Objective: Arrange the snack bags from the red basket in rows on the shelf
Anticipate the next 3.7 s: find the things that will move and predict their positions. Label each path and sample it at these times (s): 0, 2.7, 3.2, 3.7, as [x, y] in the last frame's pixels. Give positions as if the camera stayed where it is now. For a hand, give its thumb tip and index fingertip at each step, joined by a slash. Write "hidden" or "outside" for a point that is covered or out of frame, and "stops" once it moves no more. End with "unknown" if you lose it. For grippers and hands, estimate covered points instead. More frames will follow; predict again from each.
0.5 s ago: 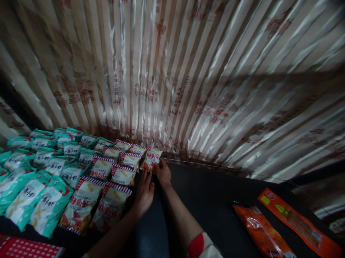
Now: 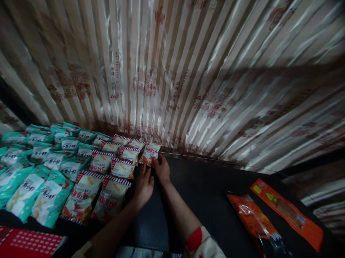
left hand: [151, 178]/[152, 169] [141, 237]/[139, 233] outside outside
right hand: [156, 159]/[159, 155] [157, 255]/[154, 250] outside outside

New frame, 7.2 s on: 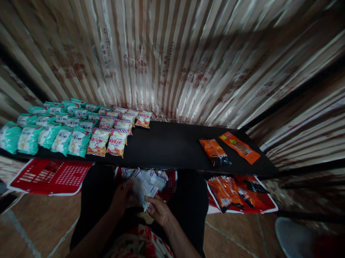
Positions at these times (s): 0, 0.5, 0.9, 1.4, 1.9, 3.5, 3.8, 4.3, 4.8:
white and orange snack bag with striped edges: [141, 188] [143, 182] [142, 177] [143, 178] [144, 180] [146, 177] [145, 174] stops
left hand: [134, 186]/[134, 183] [139, 182]/[139, 179] [140, 177]/[139, 173] [142, 174]/[140, 171] [143, 176]/[142, 173] [140, 170]/[143, 168] [141, 167]/[144, 170] [145, 167]/[143, 166] [145, 166]/[145, 164]
right hand: [145, 198]/[147, 194] [146, 194]/[147, 186] [149, 188]/[149, 185] [153, 184]/[151, 182] [151, 182]/[147, 178] [153, 175]/[150, 173] [152, 175]/[148, 172] [150, 175]/[147, 171] [151, 171]/[152, 166]

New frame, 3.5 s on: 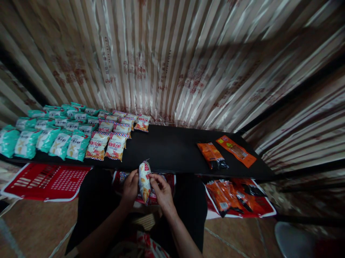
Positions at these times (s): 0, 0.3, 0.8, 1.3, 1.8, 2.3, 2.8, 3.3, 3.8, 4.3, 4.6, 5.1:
white and orange snack bag with striped edges: [144, 181] [144, 178] [142, 176] [144, 178] [144, 174] [146, 161] [144, 153] [147, 141] [147, 133] [145, 130] [143, 127] [142, 126]
left hand: [139, 174]/[142, 172] [140, 171]/[143, 174] [144, 170]/[141, 170] [143, 169]/[144, 168] [143, 160]/[147, 164] [143, 146]/[146, 155] [143, 140]/[145, 146] [142, 145]/[142, 141] [142, 145]/[140, 136] [142, 145]/[140, 134] [140, 143]/[139, 132] [139, 142]/[139, 132]
right hand: [151, 178]/[149, 177] [150, 179]/[147, 176] [149, 179]/[146, 175] [150, 174]/[151, 169] [150, 170]/[149, 170] [151, 161]/[150, 160] [147, 153]/[147, 154] [147, 142]/[148, 144] [146, 135]/[147, 136] [146, 132]/[146, 133] [144, 129]/[144, 131] [143, 131]/[144, 131]

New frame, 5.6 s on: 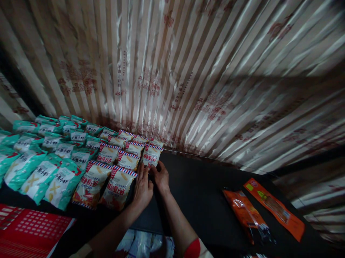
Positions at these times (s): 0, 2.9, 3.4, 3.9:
right hand: [153, 165]/[154, 160] [179, 247]/[177, 233] [173, 239]/[173, 229] [171, 256]/[172, 239]

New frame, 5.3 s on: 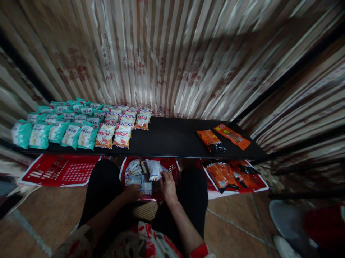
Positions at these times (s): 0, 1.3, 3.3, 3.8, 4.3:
white and orange snack bag with striped edges: [154, 170] [152, 169] [152, 159] [156, 154] [151, 154]
left hand: [146, 188]/[144, 191] [152, 168]/[152, 164] [144, 149]/[144, 150] [152, 159]/[152, 152] [149, 154]/[147, 151]
right hand: [163, 180]/[159, 174] [159, 163]/[152, 165] [156, 164]/[155, 160] [157, 162]/[160, 156] [149, 166]/[154, 154]

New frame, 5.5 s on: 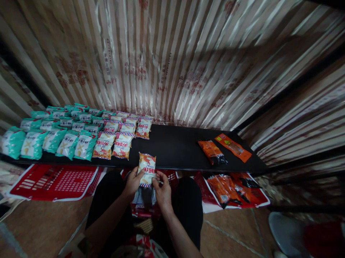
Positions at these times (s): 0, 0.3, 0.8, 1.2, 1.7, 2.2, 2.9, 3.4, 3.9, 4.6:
white and orange snack bag with striped edges: [147, 170] [147, 172] [149, 172] [150, 172] [150, 173] [146, 176] [146, 182] [149, 175] [147, 169] [151, 153]
left hand: [146, 169]/[144, 167] [146, 171]/[147, 170] [143, 170]/[143, 168] [146, 174]/[145, 169] [146, 177]/[144, 172] [143, 178]/[143, 171] [145, 175]/[144, 169] [149, 177]/[147, 171] [148, 173]/[146, 169] [143, 163]/[143, 156]
right hand: [154, 178]/[156, 173] [151, 180]/[150, 175] [149, 180]/[150, 179] [148, 179]/[151, 182] [144, 182]/[148, 184] [153, 178]/[152, 179] [152, 182]/[150, 176] [154, 174]/[153, 172] [152, 172]/[150, 168] [152, 160]/[153, 156]

